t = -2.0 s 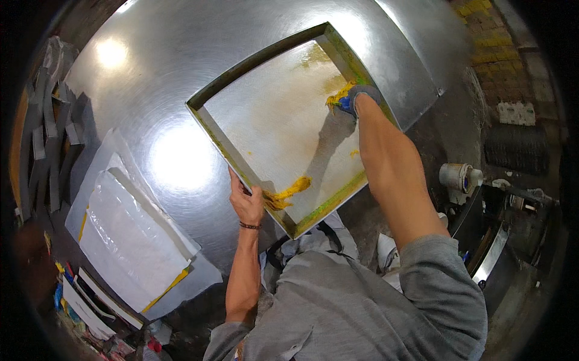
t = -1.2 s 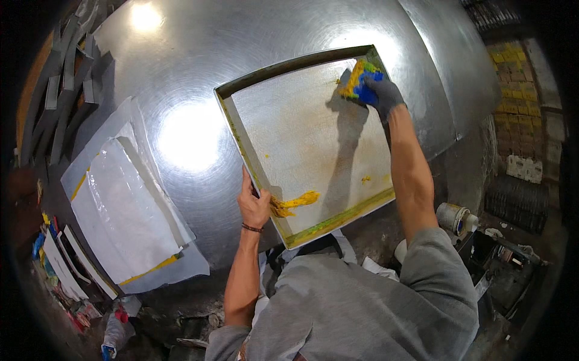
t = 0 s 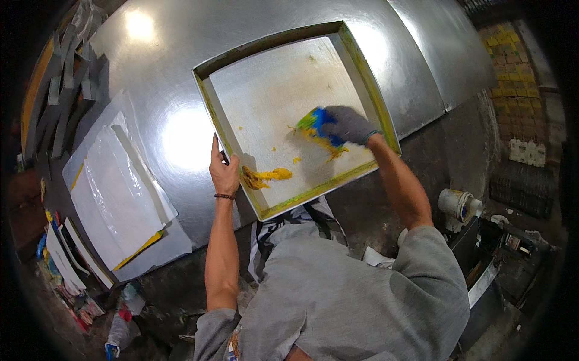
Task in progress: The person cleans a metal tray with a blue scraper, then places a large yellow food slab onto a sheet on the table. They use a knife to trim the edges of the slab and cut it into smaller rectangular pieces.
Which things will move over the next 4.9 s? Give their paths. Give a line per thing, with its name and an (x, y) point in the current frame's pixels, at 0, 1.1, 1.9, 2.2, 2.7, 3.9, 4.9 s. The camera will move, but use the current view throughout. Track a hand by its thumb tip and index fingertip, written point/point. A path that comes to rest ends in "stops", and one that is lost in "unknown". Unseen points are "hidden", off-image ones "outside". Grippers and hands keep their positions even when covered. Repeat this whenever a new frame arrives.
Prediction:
square metal tray: (291, 119) (293, 135) (294, 125) (292, 126) (289, 127) (286, 147) (265, 181)
blue plastic scraper: (320, 127) (299, 135) (275, 152) (325, 112) (259, 113) (267, 168) (185, 256)
clump of yellow food scraps: (264, 177) (264, 177) (263, 177) (263, 176) (263, 176) (259, 178) (181, 271)
left hand: (233, 155)/(213, 136) (254, 199)/(241, 177) (250, 200)/(239, 181) (253, 200)/(240, 179) (253, 199)/(243, 182) (261, 205)/(250, 183) (244, 303)/(246, 302)
right hand: (324, 129)/(326, 124) (296, 134)/(304, 132) (277, 150)/(286, 145) (315, 110)/(323, 115) (256, 118)/(266, 110) (261, 168)/(261, 166) (182, 254)/(180, 248)

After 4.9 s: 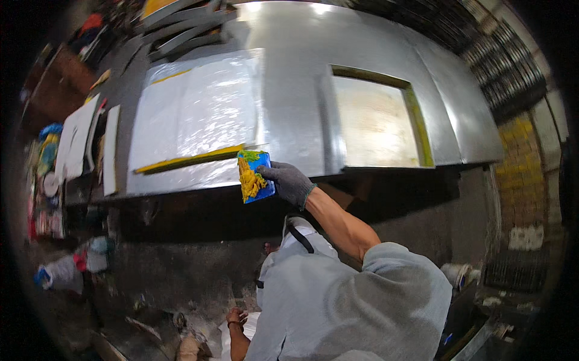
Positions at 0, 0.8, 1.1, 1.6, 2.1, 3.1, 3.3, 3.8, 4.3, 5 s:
blue plastic scraper: (256, 176) (88, 226) (74, 244) (55, 252) (34, 257) (44, 272) stops
clump of yellow food scraps: (251, 181) (85, 233) (72, 248) (54, 255) (34, 259) (45, 272) (47, 272) hidden hidden hidden
left hand: (236, 304)/(238, 305) (204, 303)/(208, 301) (202, 310)/(206, 309) (123, 301)/(125, 301) (106, 294)/(109, 294) (55, 280)/(56, 281) (52, 278)/(52, 278) (51, 276)/(49, 276) stops
right hand: (261, 168)/(254, 169) (85, 220)/(88, 222) (71, 237)/(73, 241) (52, 248)/(54, 249) (31, 253)/(32, 256) (43, 269)/(44, 268) (46, 270)/(46, 268) (48, 274)/(48, 273) (43, 269)/(44, 267) (44, 271)/(45, 269)

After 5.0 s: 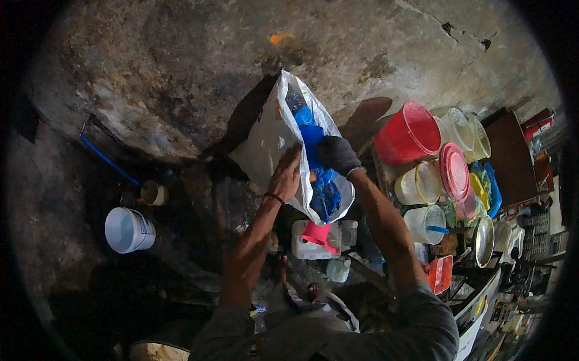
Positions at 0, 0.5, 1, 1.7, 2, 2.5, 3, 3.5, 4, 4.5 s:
blue plastic scraper: (312, 144) (324, 133) (311, 161) (325, 141) (294, 167) (312, 148) (316, 154) (286, 175) (324, 150) (401, 221)
left hand: (294, 172)/(297, 147) (299, 173)/(303, 151) (294, 170)/(295, 148) (288, 163)/(286, 157) (285, 166)/(287, 156) (290, 161)/(292, 154) (282, 165)/(284, 154) (268, 168)/(268, 160) (262, 166)/(262, 159) (245, 199)/(244, 196)
right hand: (317, 149)/(318, 151) (328, 135)/(325, 141) (313, 169)/(314, 165) (334, 147)/(332, 146) (291, 170)/(298, 166) (315, 154)/(314, 158) (326, 157)/(327, 160) (294, 174)/(296, 166) (331, 150)/(338, 146) (403, 234)/(406, 224)

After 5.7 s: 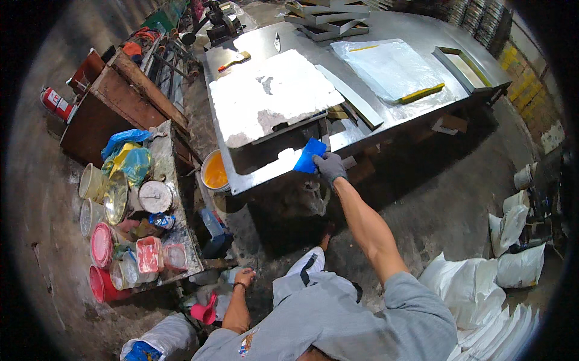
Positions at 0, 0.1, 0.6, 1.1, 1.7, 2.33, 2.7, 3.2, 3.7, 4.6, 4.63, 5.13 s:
worn board with one white and one brown side: (271, 95) (271, 95) (271, 95) (271, 95) (271, 95) (271, 95) (271, 95) (278, 81) (364, 15) (394, 62) (395, 64) (396, 72)
left hand: (256, 272)/(252, 270) (260, 272)/(257, 270) (324, 201)/(316, 212) (337, 119)/(318, 113) (330, 118)/(316, 120) (375, 119)/(364, 125) (359, 118)/(352, 124) (312, 105)/(295, 105) (413, 56)/(386, 46) (371, 92)/(360, 87) (370, 94)/(359, 89) (372, 106)/(362, 103)
right hand: (312, 158)/(319, 161) (309, 149)/(318, 148) (342, 147)/(342, 146) (439, 137)/(441, 145) (434, 103)/(426, 104) (445, 94)/(440, 94) (435, 101)/(430, 105) (422, 93)/(417, 96) (388, 36)/(388, 19) (421, 66)/(419, 67) (419, 67)/(418, 68) (418, 74)/(419, 73)

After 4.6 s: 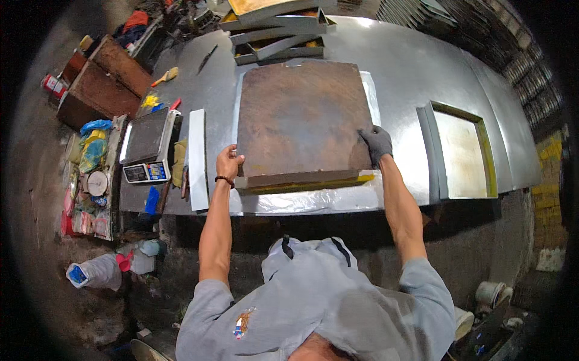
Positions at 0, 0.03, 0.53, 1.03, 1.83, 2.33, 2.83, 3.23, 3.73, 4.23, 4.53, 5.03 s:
worn board with one white and one brown side: (303, 119) (305, 121) (303, 133) (304, 134) (304, 134) (304, 134) (304, 134) (304, 134) (304, 134) (293, 139) (295, 158) (298, 173)
large yellow food slab: (308, 184) (308, 184) (308, 184) (308, 184) (308, 184) (308, 184) (308, 184) (308, 184) (308, 184) (260, 195) (254, 226) (286, 256)
glossy white cover sheet: (369, 99) (369, 99) (369, 99) (369, 99) (369, 99) (369, 99) (369, 99) (369, 99) (369, 99) (319, 118) (331, 133) (333, 129)
translucent plastic liner sheet: (306, 200) (306, 200) (306, 200) (306, 200) (306, 201) (303, 204) (299, 202) (305, 205) (304, 202) (276, 204) (282, 226) (304, 261)
left hand: (242, 159)/(236, 147) (241, 160)/(235, 149) (245, 172)/(238, 164) (235, 175)/(223, 173) (232, 182)/(226, 181) (233, 200)/(230, 204) (241, 189)/(246, 192) (249, 190)/(248, 187) (244, 184)/(245, 177) (224, 199)/(235, 192) (269, 207)/(284, 201) (272, 230)/(285, 222)
right hand: (359, 131)/(364, 130) (357, 131)/(363, 130) (351, 142)/(363, 137) (378, 157)/(386, 158) (383, 170)/(390, 167) (367, 211)/(365, 218) (302, 225)/(303, 233) (286, 225)/(273, 226) (317, 191)/(309, 179) (315, 182)/(312, 182) (318, 204)/(313, 203) (346, 244)/(344, 234)

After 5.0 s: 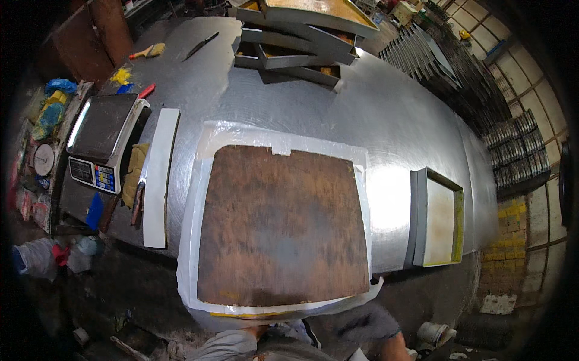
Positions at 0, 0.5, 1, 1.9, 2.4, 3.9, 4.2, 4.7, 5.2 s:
worn board with one white and one brown side: (282, 226) (268, 212) hidden hidden hidden hidden hidden hidden hidden
dark brown board with white chips: hidden hidden (371, 192) (308, 201) (293, 219) (325, 214) (334, 213) (415, 202) (426, 96)
large yellow food slab: (258, 316) (241, 322) (315, 263) (308, 251) (320, 126) stops
glossy white cover sheet: (364, 217) (363, 221) hidden hidden hidden hidden hidden hidden (393, 218)
translucent plastic liner sheet: (276, 322) (255, 340) (338, 298) (308, 279) (288, 283) (304, 275) (310, 279) (371, 271) (419, 182)
left hand: (239, 279)/(251, 269) (237, 259)/(246, 239) (367, 180)/(348, 131) (193, 320)/(172, 293) (148, 326)/(131, 305) (202, 228)/(199, 229) (206, 237)/(203, 232) (176, 191)/(179, 185) (140, 25)/(154, 30)
right hand: (340, 328)/(332, 312) (274, 228)/(292, 195) (346, 202)/(329, 188) (300, 259)/(279, 258) (133, 327)/(132, 314) (384, 239)/(382, 239) (378, 247)/(379, 247) (439, 210)/(428, 208) (502, 168)/(494, 159)

